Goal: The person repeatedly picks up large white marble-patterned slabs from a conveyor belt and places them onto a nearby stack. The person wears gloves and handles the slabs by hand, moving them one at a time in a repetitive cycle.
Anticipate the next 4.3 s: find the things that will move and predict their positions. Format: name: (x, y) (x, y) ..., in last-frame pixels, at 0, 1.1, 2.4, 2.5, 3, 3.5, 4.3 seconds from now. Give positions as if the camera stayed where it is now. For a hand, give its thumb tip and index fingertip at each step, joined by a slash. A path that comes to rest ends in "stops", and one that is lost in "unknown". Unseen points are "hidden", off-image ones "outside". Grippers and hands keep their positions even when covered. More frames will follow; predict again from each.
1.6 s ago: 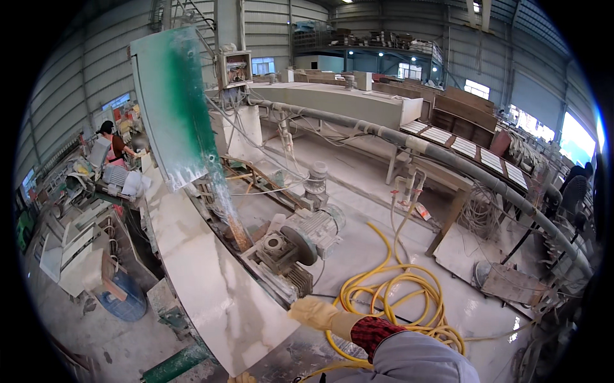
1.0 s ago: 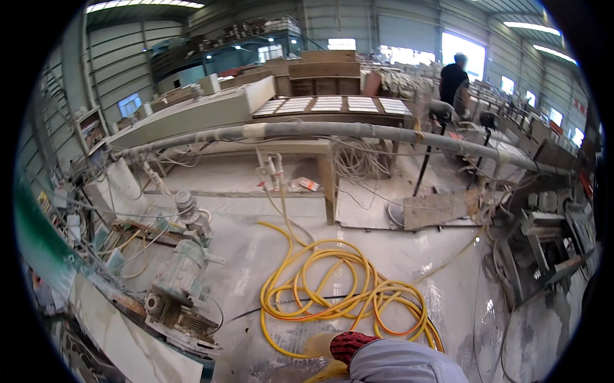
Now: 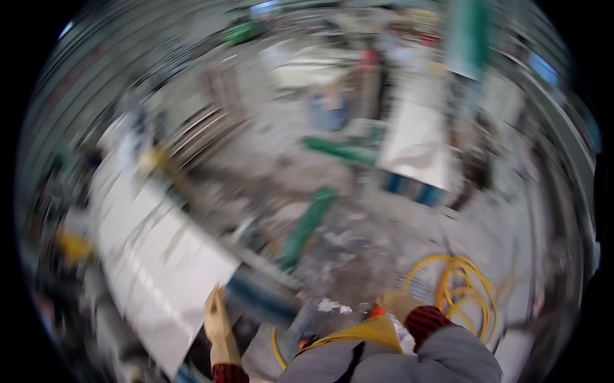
white marble-patterned slab: (190, 292) (176, 329) (175, 334) (176, 334) (177, 335) (178, 336) (183, 338)
left hand: (217, 299)/(216, 290) (182, 367)/(168, 363) (177, 370)/(164, 366) (177, 370)/(165, 366) (177, 371)/(166, 367) stops
right hand: (367, 313)/(370, 310) (222, 295)/(212, 282) (200, 285)/(192, 278) (201, 284)/(192, 278) (201, 283)/(193, 279) (202, 283)/(193, 279) (204, 281)/(199, 277)

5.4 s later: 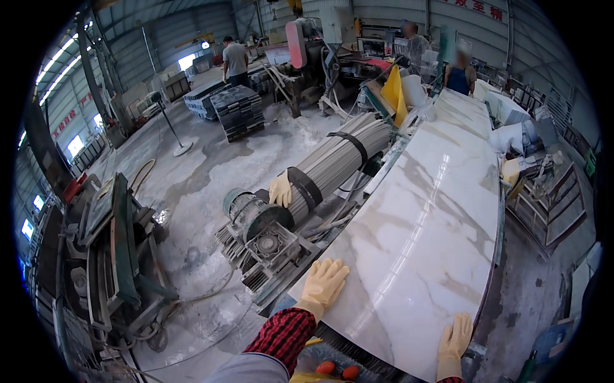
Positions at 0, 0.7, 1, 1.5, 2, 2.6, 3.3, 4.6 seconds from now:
white marble-patterned slab: (389, 311) (387, 313) (386, 314) (386, 316) (384, 317) (383, 319) (381, 321) (375, 327)
left hand: (342, 280)/(347, 269) (340, 283)/(345, 273) (340, 284)/(345, 273) (339, 286)/(344, 275) (338, 287)/(343, 276) (336, 289)/(341, 278) (334, 290)/(339, 280) (328, 293)/(333, 282)
right hand: (450, 329)/(458, 318) (448, 331)/(456, 321) (448, 331)/(456, 321) (448, 333)/(454, 323) (447, 335)/(455, 324) (447, 336)/(454, 326) (446, 339)/(452, 329) (439, 347)/(445, 338)

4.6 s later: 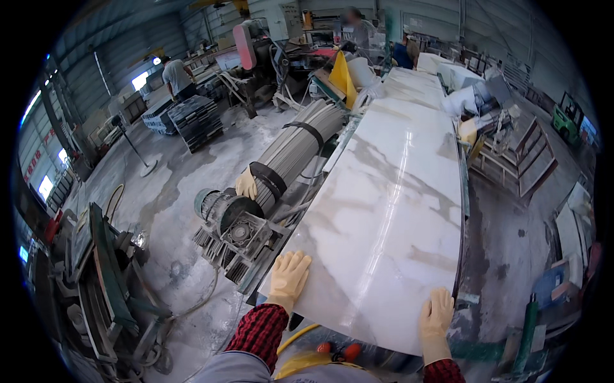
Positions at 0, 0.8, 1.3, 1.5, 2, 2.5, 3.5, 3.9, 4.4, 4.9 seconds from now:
white marble-patterned slab: (360, 295) (359, 294) (359, 293) (351, 312) (352, 321) (368, 320) outside outside outside outside
left hand: (307, 271)/(309, 259) (307, 269)/(314, 257) (296, 286)/(303, 273) (287, 308)/(295, 295) (328, 258)/(336, 247) (357, 278)/(350, 269) (508, 344)/(492, 345) (489, 374)/(476, 372) outside (499, 380)/outside
right hand: (429, 304)/(433, 294) (377, 364)/(373, 356) (378, 334)/(375, 331) (371, 353)/(367, 349) (355, 362)/(348, 363) (335, 355)/(340, 347) unknown

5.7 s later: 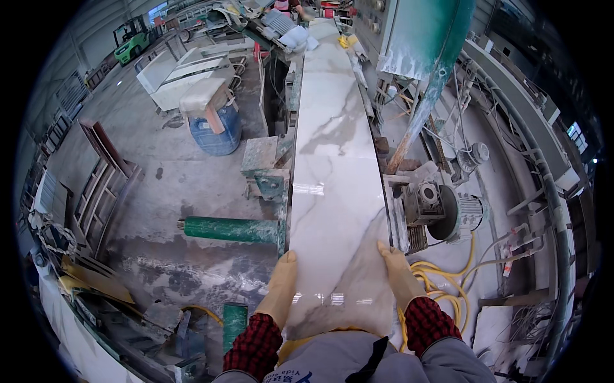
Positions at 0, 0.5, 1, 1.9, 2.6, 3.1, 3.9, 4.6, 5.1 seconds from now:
white marble-patterned slab: (339, 239) (338, 229) (337, 225) (336, 218) (337, 210) (337, 207) (335, 233) (328, 245) (328, 245)
left hand: (292, 252)/(296, 255) (331, 250)/(330, 228) (333, 244)/(332, 224) (333, 239)/(332, 219) (332, 231)/(332, 213) (330, 225)/(329, 208) (288, 284)/(296, 276) (258, 321)/(261, 313) outside
right hand: (376, 243)/(382, 249) (351, 244)/(359, 223) (347, 237)/(355, 213) (347, 232)/(355, 209) (348, 226)/(354, 203) (350, 213)/(354, 192) (301, 274)/(296, 256) (365, 272)/(356, 261) (369, 297)/(369, 285)

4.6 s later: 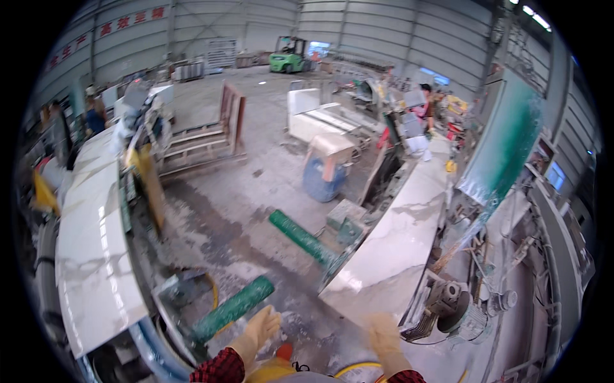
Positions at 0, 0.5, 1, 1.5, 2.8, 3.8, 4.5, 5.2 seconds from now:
left hand: (269, 309)/(271, 309) (181, 372)/(185, 370) outside/(129, 382) (98, 373)/(91, 363) (100, 360)/(92, 350) (100, 363)/(91, 353) (102, 366)/(94, 356) (103, 368)/(95, 358)
right hand: (372, 329)/(372, 318) (356, 360)/(362, 353) (197, 349)/(191, 338) (168, 321)/(163, 305) (159, 297)/(155, 282) (153, 299)/(150, 290) stops

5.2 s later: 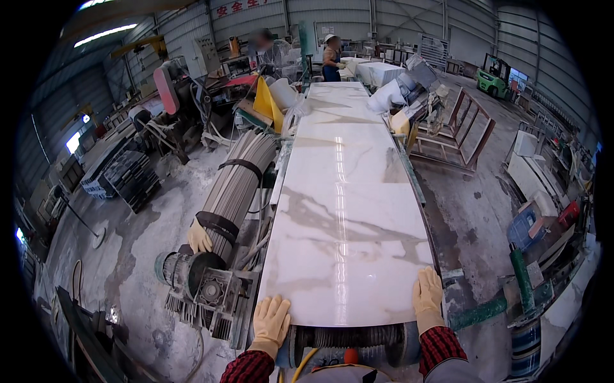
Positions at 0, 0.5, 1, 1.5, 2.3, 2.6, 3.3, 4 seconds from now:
left hand: (289, 316)/(288, 303) (289, 317)/(287, 305) (288, 319)/(287, 306) (284, 300)/(282, 285) (282, 293)/(279, 277) (283, 295)/(281, 278) stops

